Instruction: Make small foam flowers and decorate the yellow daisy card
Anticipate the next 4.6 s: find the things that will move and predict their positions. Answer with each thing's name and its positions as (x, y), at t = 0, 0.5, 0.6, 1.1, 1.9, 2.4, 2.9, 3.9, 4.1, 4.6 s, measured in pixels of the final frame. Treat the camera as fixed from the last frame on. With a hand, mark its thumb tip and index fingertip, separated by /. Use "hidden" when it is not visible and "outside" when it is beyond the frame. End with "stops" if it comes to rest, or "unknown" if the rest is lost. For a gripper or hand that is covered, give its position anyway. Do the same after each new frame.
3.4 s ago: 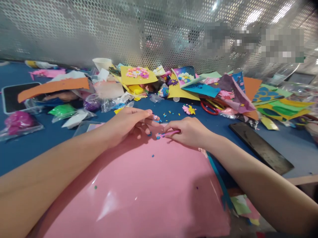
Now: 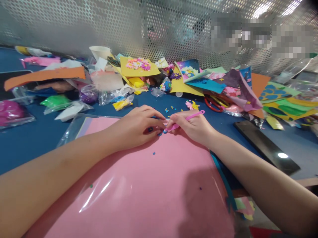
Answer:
pink plastic sculpting tool: (186, 120) (186, 120) (185, 121) (190, 124) (179, 134) (177, 131) (168, 135) (175, 125) (177, 123) (191, 106)
small blue and pink foam flower: (165, 132) (164, 132) (165, 132) (164, 133) (164, 132) (162, 130) (154, 133) (158, 124) (161, 123) (160, 117)
left hand: (160, 130)/(165, 130) (159, 130)/(164, 131) (159, 130)/(164, 131) (168, 141)/(165, 132) (146, 128)/(152, 126) (148, 131)/(151, 127) (153, 133)/(153, 131) (161, 127)/(158, 123) (164, 126)/(160, 121) (162, 121)/(161, 115)
right hand: (169, 114)/(168, 130) (166, 117)/(168, 132) (165, 118)/(168, 133) (168, 119)/(170, 135) (167, 133)/(161, 128) (164, 131)/(161, 128) (156, 132)/(151, 131) (165, 129)/(159, 125) (161, 125)/(158, 127) (170, 107)/(164, 109)

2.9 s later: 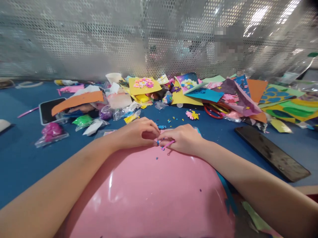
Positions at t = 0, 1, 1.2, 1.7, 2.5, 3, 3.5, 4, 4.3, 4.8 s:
pink plastic sculpting tool: (171, 143) (176, 134) (177, 133) (187, 118) (189, 123) (183, 130) (184, 131) (184, 132) (184, 130) (179, 136)
small blue and pink foam flower: (158, 141) (161, 134) (163, 133) (162, 129) (163, 139) (167, 154) stops
left hand: (157, 142)/(157, 140) (163, 137)/(161, 133) (165, 136)/(162, 132) (163, 132)/(162, 127) (164, 140)/(166, 137) (166, 156)/(169, 155) (164, 156)/(168, 155) stops
right hand: (160, 141)/(156, 140) (167, 138)/(162, 135) (163, 135)/(161, 136) (169, 120)/(165, 121) (183, 104)/(175, 132) (167, 122)/(180, 140) (166, 124)/(181, 139) (166, 124)/(180, 138) (168, 119)/(176, 140) (164, 131)/(172, 145)

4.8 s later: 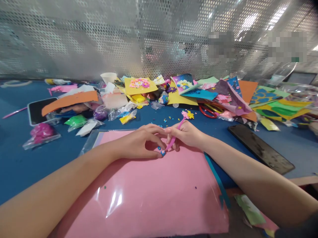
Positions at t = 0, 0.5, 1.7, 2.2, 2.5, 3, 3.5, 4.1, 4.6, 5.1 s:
right hand: (161, 130)/(168, 144) (160, 134)/(167, 146) (162, 130)/(168, 144) (162, 131)/(168, 145) (162, 130)/(168, 144) (161, 137)/(164, 147) (161, 135)/(169, 148) stops

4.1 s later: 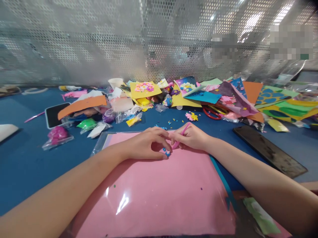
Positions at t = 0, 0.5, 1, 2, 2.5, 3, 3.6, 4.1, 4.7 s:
pink plastic sculpting tool: (181, 135) (180, 135) (181, 134) (181, 133) (181, 135) (183, 127) (177, 139) (179, 139) (184, 132)
small blue and pink foam flower: (168, 153) (167, 152) (167, 152) (167, 150) (167, 150) (167, 150) (167, 147) (169, 146) (172, 146)
small blue foam petal: (164, 149) (164, 149) (164, 149) hidden hidden hidden (165, 146) (164, 143) (164, 137)
left hand: (166, 157)/(170, 154) (167, 154)/(170, 151) (166, 154)/(170, 149) (167, 153)/(168, 149) (166, 155)/(170, 147) (163, 147)/(164, 147) (163, 146)/(163, 145) (163, 144)/(162, 143) (163, 137)/(164, 137)
right hand: (167, 135)/(174, 148) (167, 135)/(171, 147) (167, 135)/(173, 147) (167, 135)/(171, 145) (166, 143)/(172, 148) (171, 127)/(164, 132) (169, 148)/(169, 143) (170, 149)/(169, 146) (171, 132)/(164, 132)

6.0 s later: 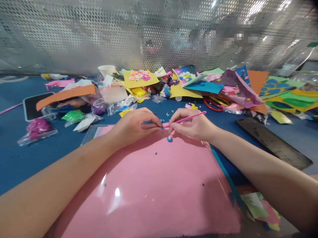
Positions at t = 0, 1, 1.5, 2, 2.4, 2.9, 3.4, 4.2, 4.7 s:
pink plastic sculpting tool: (185, 119) (183, 114) (176, 120) (176, 122) (178, 120) (181, 117) (177, 120) (174, 136) (175, 137)
left hand: (163, 126)/(160, 128) (160, 125)/(160, 127) (161, 130)/(160, 130) (162, 133)/(162, 131) (164, 132)/(161, 130) (163, 127)/(162, 129) (160, 130)/(163, 129) (161, 137)/(163, 130) (159, 148)/(167, 126)
right hand: (169, 128)/(172, 127) (170, 121)/(172, 123) (168, 127)/(165, 131) (167, 128)/(165, 132) (166, 126)/(165, 130) (168, 123)/(167, 127) (168, 127)/(166, 129) (162, 145)/(162, 148) (163, 145)/(162, 147)

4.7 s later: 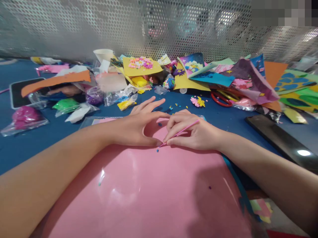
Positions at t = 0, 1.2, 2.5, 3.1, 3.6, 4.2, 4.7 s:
pink plastic sculpting tool: (179, 133) (181, 135) (180, 134) (181, 136) (179, 145) (180, 150) (181, 142)
tiny blue foam bit: (158, 151) (158, 151) (158, 151) (158, 151) (157, 151) (158, 158) (158, 154)
right hand: (165, 142)/(164, 144) (165, 142)/(165, 146) (164, 142)/(163, 145) (163, 147)/(160, 147) (165, 151)/(165, 156) (166, 156)/(166, 162) (164, 151)/(162, 153)

